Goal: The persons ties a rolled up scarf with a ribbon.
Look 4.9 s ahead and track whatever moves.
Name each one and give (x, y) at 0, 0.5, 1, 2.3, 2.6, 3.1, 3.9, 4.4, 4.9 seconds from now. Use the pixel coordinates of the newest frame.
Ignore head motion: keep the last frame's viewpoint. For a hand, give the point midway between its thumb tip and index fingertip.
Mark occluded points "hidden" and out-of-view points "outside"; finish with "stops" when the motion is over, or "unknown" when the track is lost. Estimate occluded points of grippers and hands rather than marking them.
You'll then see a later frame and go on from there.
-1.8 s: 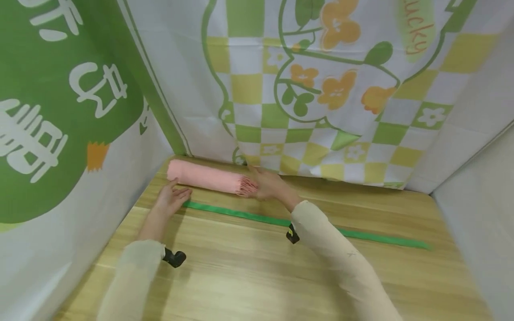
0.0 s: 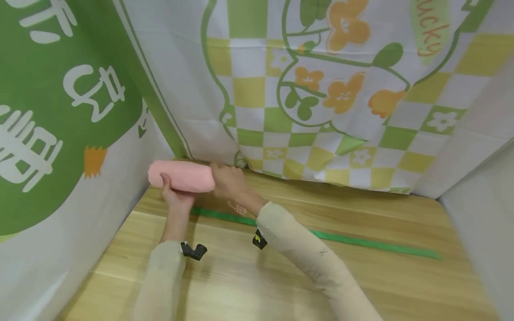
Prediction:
rolled pink scarf: (193, 177) (199, 178) (207, 178) (264, 196) (282, 204) (301, 214) (313, 233) (309, 238) (307, 232)
right hand: (208, 179) (218, 182) (220, 187) (260, 207) (276, 213) (295, 236) (303, 257) (302, 266) (299, 260)

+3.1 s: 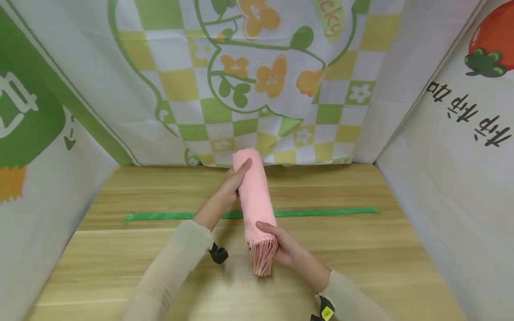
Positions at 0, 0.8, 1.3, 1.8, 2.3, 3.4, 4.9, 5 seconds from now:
rolled pink scarf: (255, 200) (269, 216) (266, 221) (264, 216) (264, 218) (261, 223) stops
green ribbon: (277, 214) (277, 214) (277, 214) (277, 214) (277, 214) (277, 214) (276, 204) (275, 203)
left hand: (245, 167) (263, 182) (261, 187) (256, 183) (250, 189) (233, 213) (236, 206) (237, 206)
right hand: (249, 220) (259, 239) (258, 247) (256, 243) (253, 246) (277, 210) (270, 202) (269, 200)

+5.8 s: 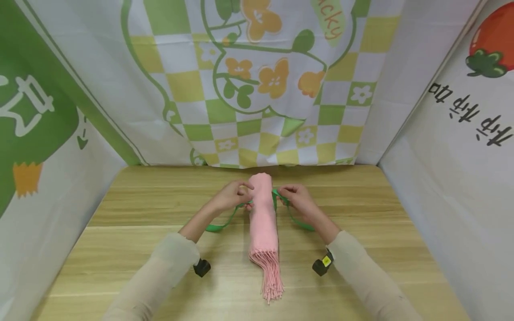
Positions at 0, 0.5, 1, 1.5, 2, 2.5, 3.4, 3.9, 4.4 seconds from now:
green ribbon: (275, 195) (269, 196) (266, 194) (264, 195) (264, 197) (264, 199) stops
left hand: (246, 192) (254, 191) (257, 193) (255, 192) (257, 191) (257, 192) (231, 181) (214, 185) (208, 193)
right hand: (269, 190) (261, 188) (259, 188) (261, 201) (259, 204) (260, 202) (273, 193) (295, 193) (309, 196)

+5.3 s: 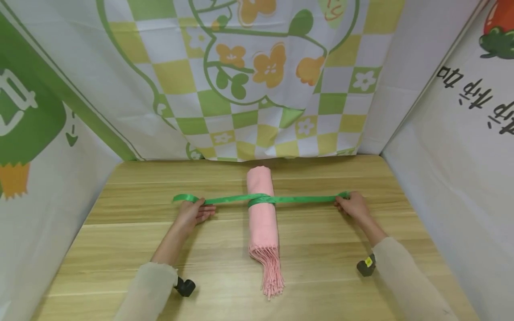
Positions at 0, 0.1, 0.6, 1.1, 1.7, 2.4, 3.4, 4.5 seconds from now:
left hand: (203, 200) (202, 200) (198, 200) (208, 203) (237, 205) (235, 194) (231, 189) (233, 193)
right hand: (327, 199) (327, 200) (330, 201) (327, 197) (277, 211) (280, 192) (276, 188) (280, 190)

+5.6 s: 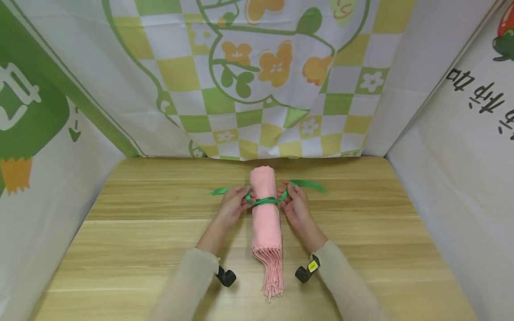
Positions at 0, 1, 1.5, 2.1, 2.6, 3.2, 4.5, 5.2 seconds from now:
green ribbon: (266, 201) (264, 185) stops
left hand: (245, 186) (260, 187) (259, 188) (258, 186) (257, 187) (252, 185) stops
right hand: (278, 181) (257, 180) (257, 179) (261, 184) (261, 179) (263, 190) (259, 184) (264, 176)

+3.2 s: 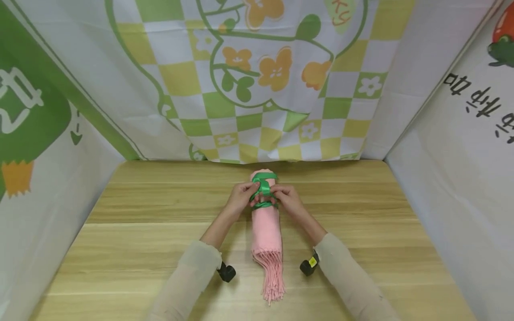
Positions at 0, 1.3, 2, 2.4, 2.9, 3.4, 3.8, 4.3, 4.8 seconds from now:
right hand: (263, 193) (259, 187) (264, 178) (264, 182) (265, 182) (272, 179) (277, 183) (278, 186) unknown

